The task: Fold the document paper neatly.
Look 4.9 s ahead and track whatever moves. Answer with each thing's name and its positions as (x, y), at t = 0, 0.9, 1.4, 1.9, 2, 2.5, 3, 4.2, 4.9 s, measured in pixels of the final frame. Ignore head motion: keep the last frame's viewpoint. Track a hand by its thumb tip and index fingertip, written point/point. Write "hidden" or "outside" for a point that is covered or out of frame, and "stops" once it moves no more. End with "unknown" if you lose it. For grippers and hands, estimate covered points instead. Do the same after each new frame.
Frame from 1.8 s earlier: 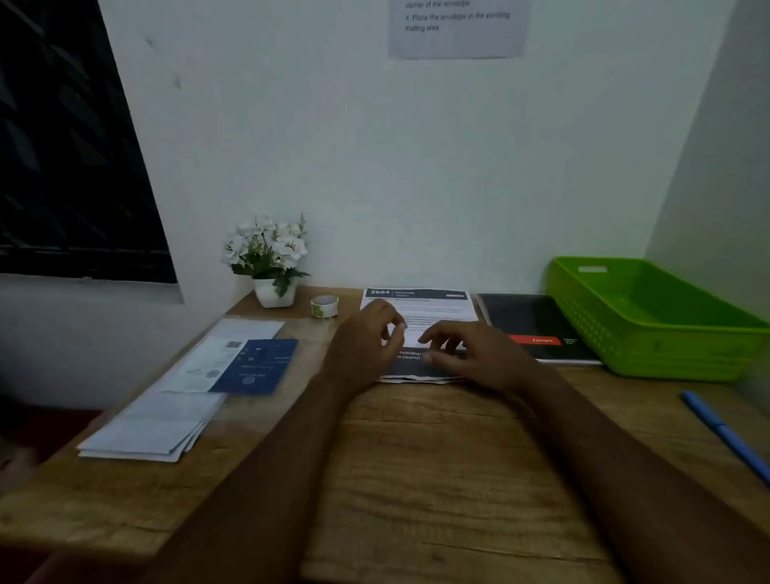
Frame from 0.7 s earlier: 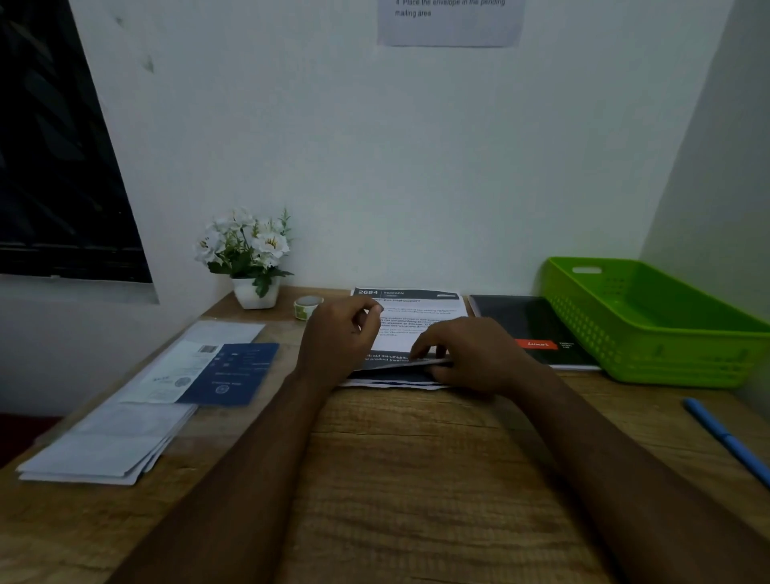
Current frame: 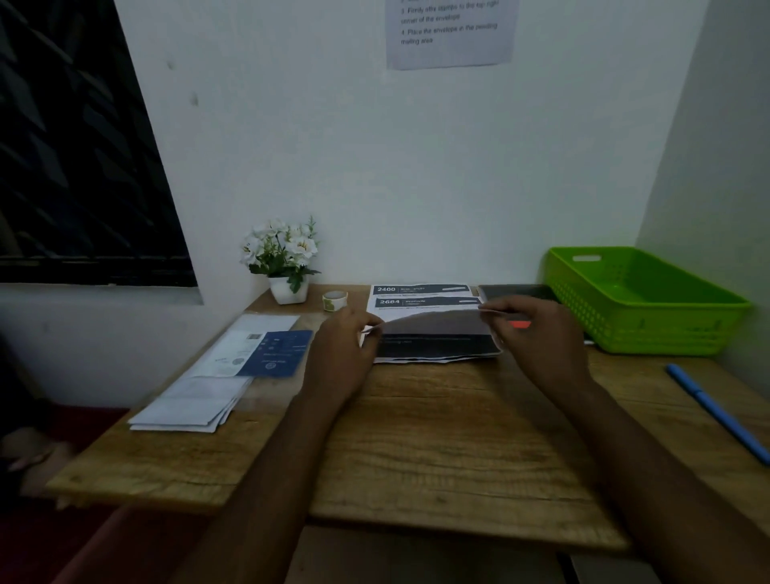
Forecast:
printed document sheet: (430, 315) (444, 406) (450, 398) (452, 402) (452, 400) (452, 397) (450, 394) (450, 414) (450, 413)
left hand: (376, 327)/(382, 321) (360, 407)/(379, 404) (389, 336)/(383, 328) (391, 360)/(384, 320) (392, 361)/(385, 319) (390, 358)/(383, 301) (382, 353)/(388, 309) (362, 350)/(381, 352) (395, 376)/(391, 347)
right hand: (487, 315)/(481, 306) (533, 482)/(524, 482) (500, 339)/(497, 340) (475, 355)/(487, 313) (476, 354)/(488, 314) (476, 355)/(489, 308) (486, 351)/(490, 299) (496, 357)/(487, 357) (494, 382)/(481, 343)

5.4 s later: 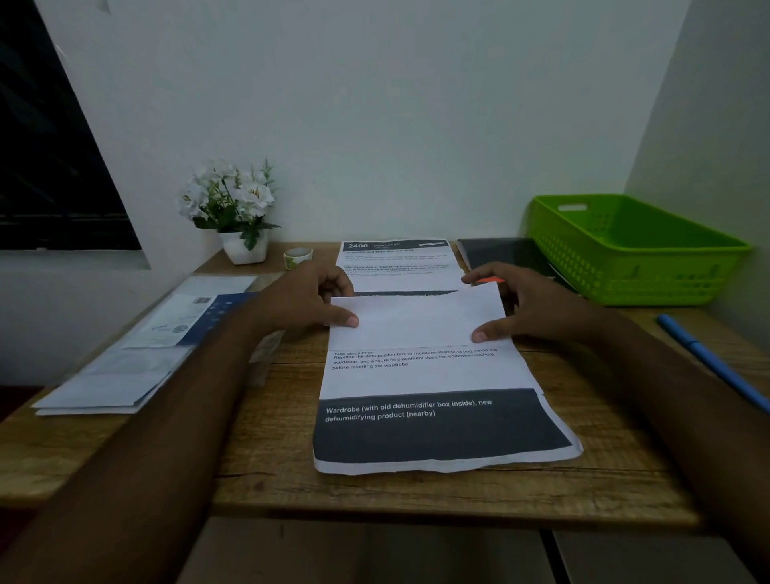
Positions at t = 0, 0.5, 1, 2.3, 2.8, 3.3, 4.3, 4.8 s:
printed document sheet: (428, 373) (440, 384) (421, 353) (425, 375) (428, 381) (424, 333) (423, 351) (417, 361)
left hand: (357, 326)/(354, 299) (354, 344)/(364, 313) (353, 318)/(362, 292) (362, 373)/(367, 338) (363, 377)/(366, 335) (373, 340)/(357, 312) (379, 355)/(380, 334) (411, 376)/(415, 343)
right hand: (472, 341)/(460, 282) (481, 348)/(460, 304) (476, 329)/(476, 303) (472, 379)/(448, 334) (477, 389)/(443, 340) (464, 355)/(461, 301) (469, 357)/(465, 348) (423, 375)/(405, 345)

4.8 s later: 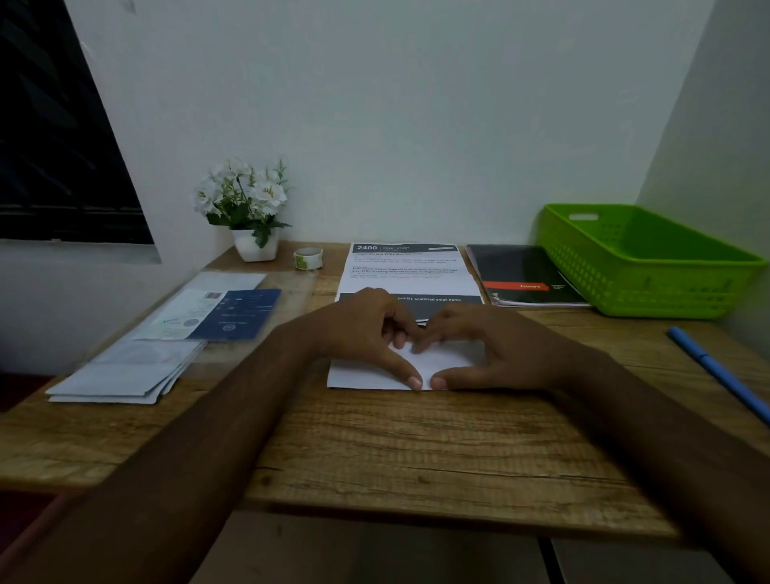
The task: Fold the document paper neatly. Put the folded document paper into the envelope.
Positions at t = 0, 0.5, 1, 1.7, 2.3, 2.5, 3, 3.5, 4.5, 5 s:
printed document sheet: (423, 365) (434, 367) (428, 365) (445, 368) stops
white envelope: (136, 356) (136, 356) (136, 356) (136, 356) (136, 356) (136, 356) (109, 361) (140, 337) (164, 325) (172, 330)
left hand: (419, 378)/(423, 346) (419, 384)/(425, 343) (402, 374)/(398, 344) (355, 359)/(356, 356) (175, 348)/(176, 350) (117, 327)/(121, 326) (96, 325)/(105, 327) (94, 310)/(118, 308) (175, 362)/(137, 327) (165, 353)/(131, 340)
right hand: (431, 378)/(413, 348) (430, 386)/(411, 349) (457, 382)/(445, 354) (539, 359)/(524, 354) (290, 385)/(277, 377) (171, 395)/(170, 379) (116, 378)/(134, 381) (186, 323)/(186, 331) (230, 322)/(225, 320) (274, 328)/(258, 323)

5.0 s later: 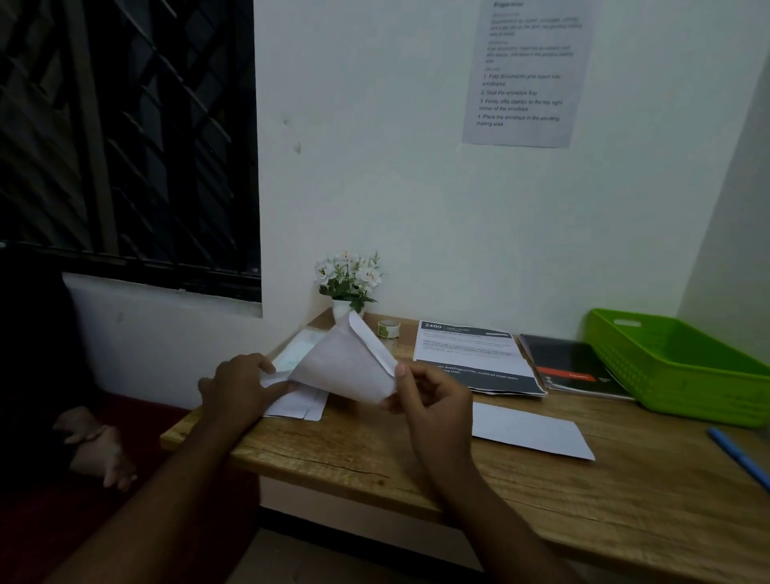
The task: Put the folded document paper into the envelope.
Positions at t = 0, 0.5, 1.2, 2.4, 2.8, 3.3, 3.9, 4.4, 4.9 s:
printed document sheet: (511, 427) (511, 427) (511, 427) (511, 427) (511, 427) (502, 422) (541, 354) (548, 344) (549, 351)
white envelope: (340, 362) (416, 361) (447, 359) (446, 354) (454, 356) (389, 351) (377, 351) (394, 348) (409, 346)
left hand: (296, 384)/(272, 372) (375, 349)/(382, 343) (453, 323)/(451, 324) (491, 394)/(498, 324) (496, 399)/(509, 332) (445, 383)/(442, 326) (444, 374)/(435, 317) (460, 377)/(450, 315) (469, 384)/(463, 317)
right hand: (401, 371)/(392, 366) (502, 378)/(490, 377) (533, 361)/(519, 342) (517, 358)/(511, 348) (514, 376)/(510, 369) (529, 432)/(520, 404) (579, 339)/(590, 317) (592, 333)/(607, 317) (584, 337)/(602, 314)

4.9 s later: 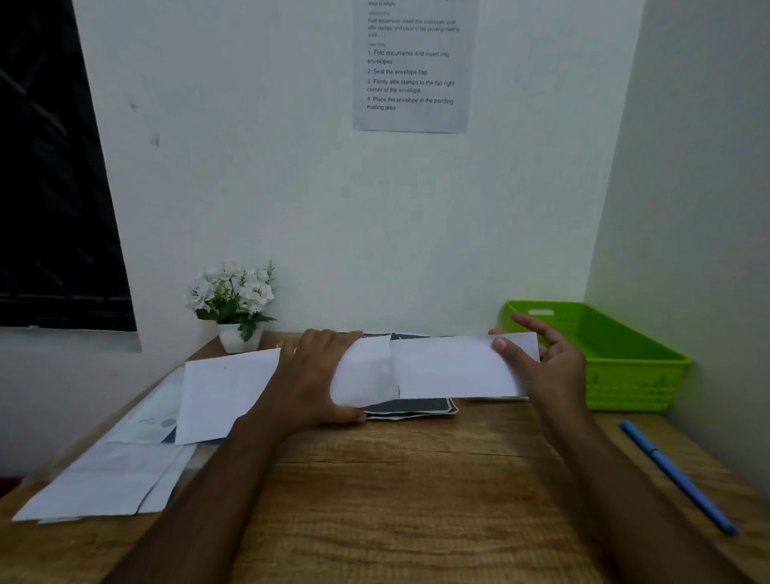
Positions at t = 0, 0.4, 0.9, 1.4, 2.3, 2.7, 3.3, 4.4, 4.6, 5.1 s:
printed document sheet: (457, 366) (440, 368) (428, 355) (419, 368) (417, 375) hidden hidden hidden hidden hidden
white envelope: (286, 385) (293, 384) (283, 385) (293, 386) (306, 390) (310, 391) (322, 396) (321, 387) (327, 376) (384, 301)
left hand: (372, 417)/(362, 334) (375, 414)/(368, 339) (368, 408)/(355, 334) (377, 416)/(367, 336) (387, 424)/(375, 336) (391, 426)/(379, 336) (401, 439)/(399, 340) (400, 419)/(411, 339) (412, 416)/(412, 330) (443, 395)/(425, 324)
right hand: (494, 344)/(510, 315) (487, 339)/(488, 327) (479, 357)/(478, 352) (443, 381)/(442, 373) (432, 384)/(423, 378) (434, 376)/(426, 362) (435, 376)/(429, 370) (419, 415)/(410, 362) (423, 406)/(415, 355) (437, 375)/(431, 328)

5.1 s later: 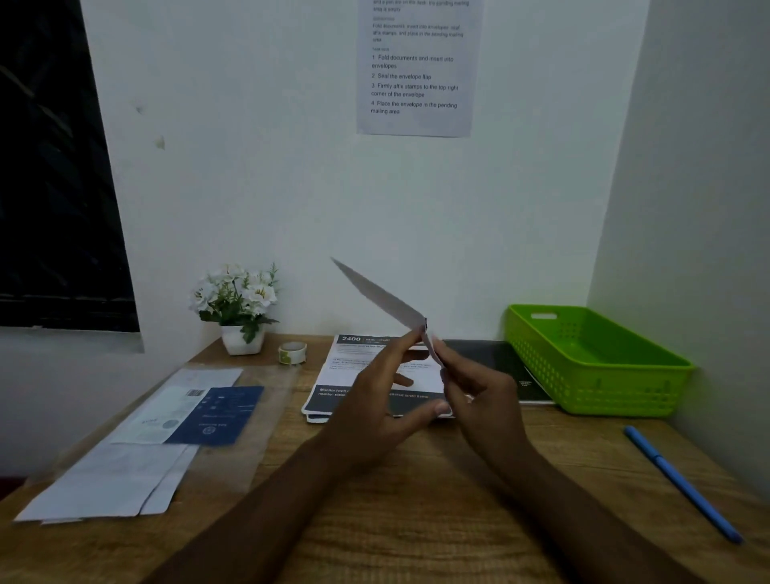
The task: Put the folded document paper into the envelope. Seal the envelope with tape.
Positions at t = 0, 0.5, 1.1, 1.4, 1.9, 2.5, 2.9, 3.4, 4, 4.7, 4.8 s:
white envelope: (387, 303) (422, 311) (407, 362) (416, 414) (408, 474) (415, 463) (405, 471) stops
small tape roll: (292, 353) (292, 353) (292, 353) (292, 353) (292, 353) (292, 353) (292, 353) (292, 353) (292, 353) (299, 337) (305, 341)
left hand: (446, 398)/(428, 327) (346, 335)/(354, 319) (312, 352)/(318, 333) (323, 387)/(318, 396) (313, 435)/(312, 440) (321, 444)/(325, 422) (334, 409)/(320, 407) (317, 395)/(308, 402) (297, 381)/(289, 388) (295, 367)/(283, 340) (314, 363)/(294, 327)
right hand: (440, 379)/(434, 331) (423, 374)/(417, 344) (500, 364)/(496, 348) (508, 406)/(480, 382) (484, 456)/(484, 446) (484, 438)/(480, 422) (488, 383)/(494, 403) (402, 418)/(398, 423) (307, 348)/(300, 345) (308, 341)/(307, 347) (314, 344)/(312, 354)

